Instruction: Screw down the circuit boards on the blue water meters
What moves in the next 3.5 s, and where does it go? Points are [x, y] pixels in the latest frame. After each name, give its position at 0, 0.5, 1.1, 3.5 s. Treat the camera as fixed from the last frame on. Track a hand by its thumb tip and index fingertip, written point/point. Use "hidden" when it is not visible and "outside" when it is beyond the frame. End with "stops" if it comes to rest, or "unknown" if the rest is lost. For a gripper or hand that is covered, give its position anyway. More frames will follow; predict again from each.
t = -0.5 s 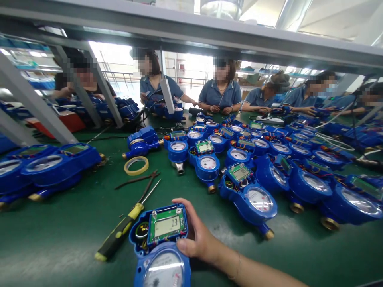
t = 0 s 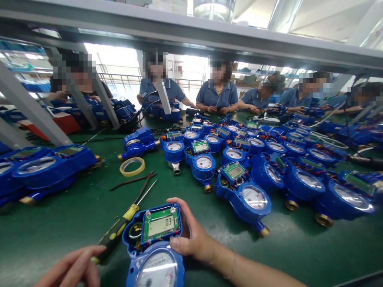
blue water meter with exposed circuit board: [157, 254] [155, 247] [159, 239] [156, 242]
right hand: [173, 250]/[170, 202] [175, 246]/[169, 202] [174, 240]/[169, 200] [174, 247]/[169, 202]

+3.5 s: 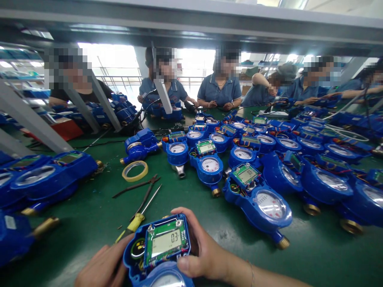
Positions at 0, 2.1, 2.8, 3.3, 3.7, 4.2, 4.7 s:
yellow and black screwdriver: [135, 222] [135, 222] [135, 222] [56, 273] outside outside outside
blue water meter with exposed circuit board: [162, 267] [162, 266] outside [157, 285] outside outside outside
right hand: [182, 276]/[174, 214] [180, 273]/[173, 214] [166, 270]/[174, 210] [152, 270]/[154, 217] outside/[127, 224] [134, 260]/[135, 232] [140, 257]/[137, 232]

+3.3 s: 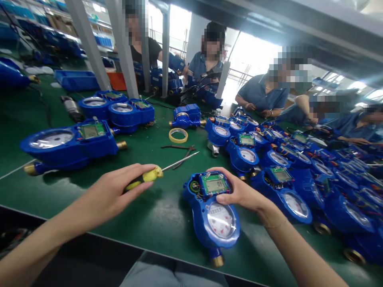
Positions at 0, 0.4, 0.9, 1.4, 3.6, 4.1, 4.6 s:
yellow and black screwdriver: [152, 175] [154, 185] [157, 200] [157, 203] hidden [172, 181] [177, 185]
blue water meter with exposed circuit board: [214, 210] [212, 211] [211, 214] [213, 218] [220, 207] [225, 206] [221, 211]
right hand: [216, 199]/[209, 172] [200, 202]/[200, 166] [198, 190]/[201, 174] [202, 190]/[203, 175] [229, 199]/[222, 178] [233, 195]/[217, 174] [205, 196]/[213, 169]

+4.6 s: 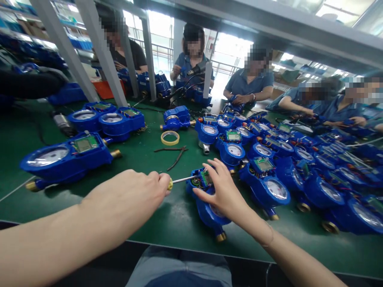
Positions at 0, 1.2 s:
yellow and black screwdriver: [168, 184] [160, 195]
left hand: [158, 189]/[159, 195] [157, 203]/[151, 204]
right hand: [195, 190]/[201, 167] [198, 180]/[197, 172]

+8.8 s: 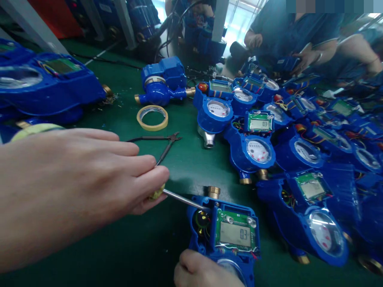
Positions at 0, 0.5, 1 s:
blue water meter with exposed circuit board: [224, 257] [227, 251] [219, 243]
right hand: [183, 255]/outside [189, 259]/outside [175, 276]/outside

